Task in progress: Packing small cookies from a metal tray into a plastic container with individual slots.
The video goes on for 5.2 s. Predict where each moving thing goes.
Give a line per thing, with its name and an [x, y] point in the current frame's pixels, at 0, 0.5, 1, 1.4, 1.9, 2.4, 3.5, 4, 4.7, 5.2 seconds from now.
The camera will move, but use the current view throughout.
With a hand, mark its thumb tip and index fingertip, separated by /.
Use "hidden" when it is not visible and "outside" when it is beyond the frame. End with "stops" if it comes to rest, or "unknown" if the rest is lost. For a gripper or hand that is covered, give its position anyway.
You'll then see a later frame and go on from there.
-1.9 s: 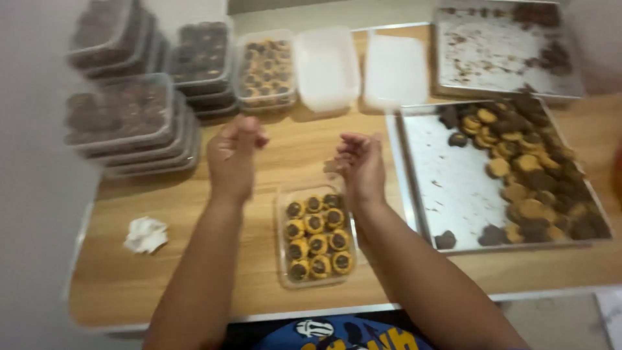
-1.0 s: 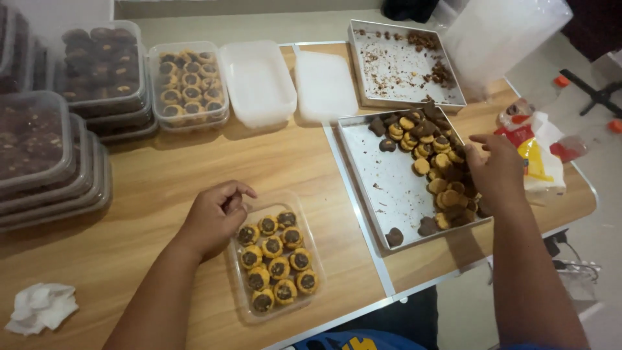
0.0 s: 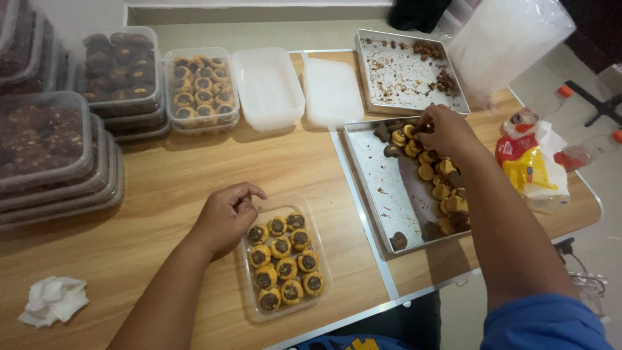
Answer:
clump of dark chocolate cookies: [426, 127] [426, 132] [382, 179] stops
dark chocolate cookie pair: hidden hidden hidden hidden hidden [455, 125] [400, 189] stops
right hand: [417, 140]/[423, 125] [421, 141]/[418, 124] [374, 184]/[368, 176] [441, 137]/[442, 122] [434, 141]/[447, 129] [446, 134]/[451, 126] [441, 152]/[446, 140] [371, 179]/[364, 158] [307, 211]/[296, 200] [398, 129]/[408, 129]

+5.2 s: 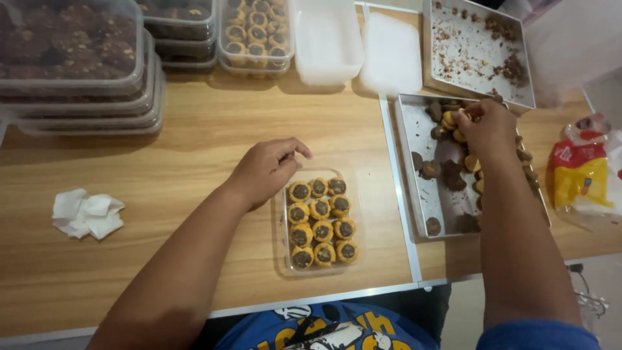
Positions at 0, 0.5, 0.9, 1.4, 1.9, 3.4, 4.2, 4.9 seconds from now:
golden chocolate-topped cookie: [460, 118] [417, 118] [317, 187] [317, 187] [317, 185] [344, 186] stops
right hand: [455, 112]/[465, 114] [419, 132]/[422, 114] [326, 197]/[323, 194] [322, 192]/[312, 183] [326, 186]/[321, 180] [350, 197]/[342, 185] [450, 144]/[468, 121] [455, 140]/[457, 123]

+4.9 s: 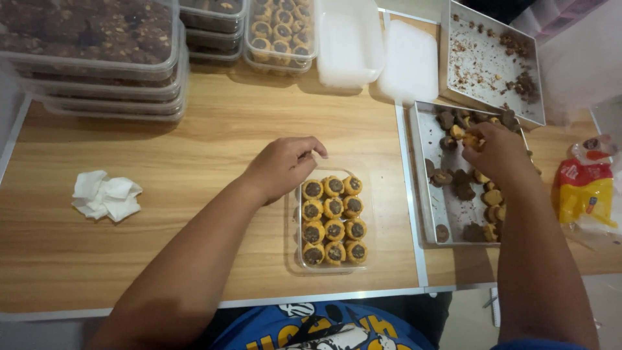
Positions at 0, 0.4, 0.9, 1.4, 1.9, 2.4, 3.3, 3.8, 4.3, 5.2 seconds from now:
golden chocolate-topped cookie: [471, 141] [352, 172] [319, 174] [329, 172] [338, 170] [334, 171] [328, 173] [326, 174] [325, 169] hidden
right hand: [466, 150]/[469, 133] [363, 190]/[342, 164] [322, 186]/[313, 171] [347, 167]/[332, 160] [340, 173]/[336, 163] [315, 176]/[315, 166] [343, 176]/[341, 169] [335, 176]/[333, 172] [330, 179]/[331, 166] [319, 166]/[314, 164]

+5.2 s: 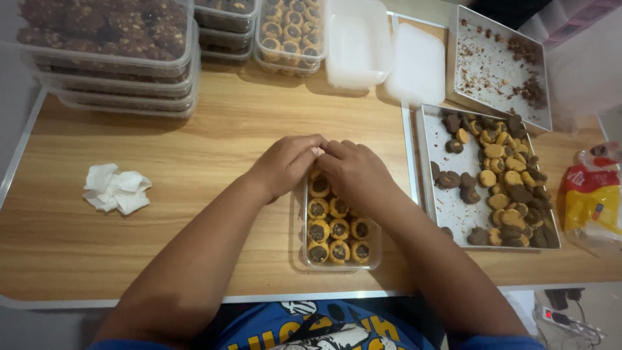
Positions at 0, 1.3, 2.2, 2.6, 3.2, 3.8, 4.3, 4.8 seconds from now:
golden chocolate-topped cookie: [462, 136] [462, 136] [460, 130] [404, 145] [357, 177] [345, 172] hidden hidden
left hand: [318, 150]/[331, 155] [320, 158]/[330, 156] [314, 159]/[327, 160] [314, 163]/[327, 157] stops
right hand: [326, 166]/[321, 163] [332, 173]/[322, 162] [453, 137]/[467, 127] [402, 154]/[407, 141] [366, 185]/[357, 177] [347, 175]/[345, 172] [342, 173]/[345, 169] [335, 175]/[339, 173]

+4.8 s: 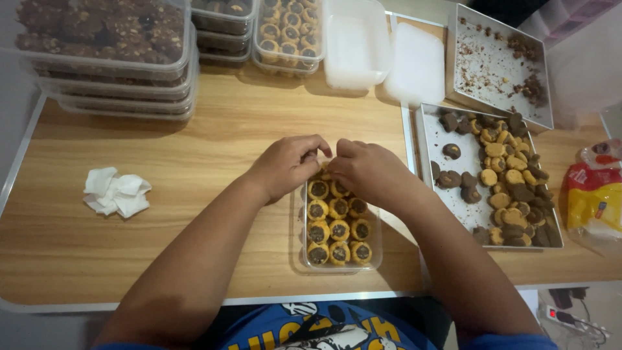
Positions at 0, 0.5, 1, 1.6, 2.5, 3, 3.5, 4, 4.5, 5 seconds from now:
clear plastic lid: hidden hidden hidden hidden hidden [416, 59] [418, 58] [419, 61] [394, 92] [347, 208]
left hand: [316, 166]/[328, 158] [317, 167]/[330, 156] [320, 168]/[331, 155] [317, 164]/[329, 159] [313, 134]/[308, 144] [316, 140]/[307, 147] [319, 143]/[309, 149] [320, 144]/[309, 151] [319, 134]/[316, 138] [328, 150]/[332, 143]
right hand: [335, 176]/[339, 173] [339, 174]/[342, 170] [344, 174]/[346, 166] [488, 163]/[483, 158] [470, 150]/[461, 133] [412, 96]/[413, 91] [411, 96]/[413, 91] [420, 88]/[423, 86] [410, 133]/[417, 123] [359, 270]/[350, 258]

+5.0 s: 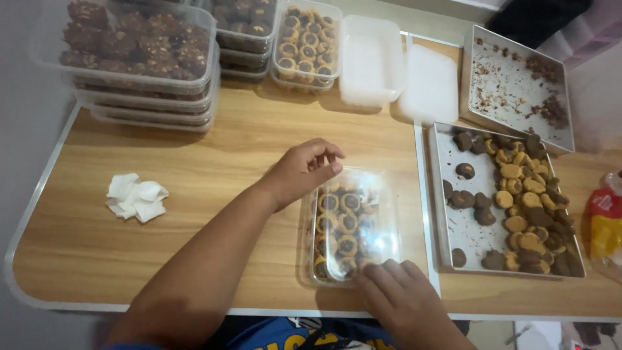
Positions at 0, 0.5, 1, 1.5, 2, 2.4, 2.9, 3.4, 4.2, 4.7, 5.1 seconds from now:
clear plastic lid: [356, 224] [348, 227] [352, 228] [356, 232] [355, 228] [358, 232] [357, 232] [354, 232] [352, 231] [348, 244] [337, 241]
clear plastic container of chocolate-topped cookies: [345, 232] [345, 232] [345, 232] [345, 232] [345, 232] [345, 232] [345, 232] [345, 232] [345, 232] [345, 245] [332, 240]
left hand: [339, 165]/[343, 158] [332, 173]/[339, 174] [333, 175]/[344, 170] [364, 285]/[390, 194] [362, 291]/[390, 195] [386, 254]/[393, 187] [397, 246]/[389, 186] [332, 236]/[328, 182] [397, 234]/[395, 186] [398, 275]/[392, 198] [323, 286]/[326, 282]
right hand: [365, 288]/[357, 275] [352, 299]/[344, 287] [371, 288]/[381, 264] [377, 289]/[386, 269] [374, 290]/[386, 270] [375, 285]/[387, 274] [384, 292]/[386, 269] [387, 297]/[382, 248] [401, 302]/[396, 247] [422, 299]/[423, 243] [412, 293]/[416, 243]

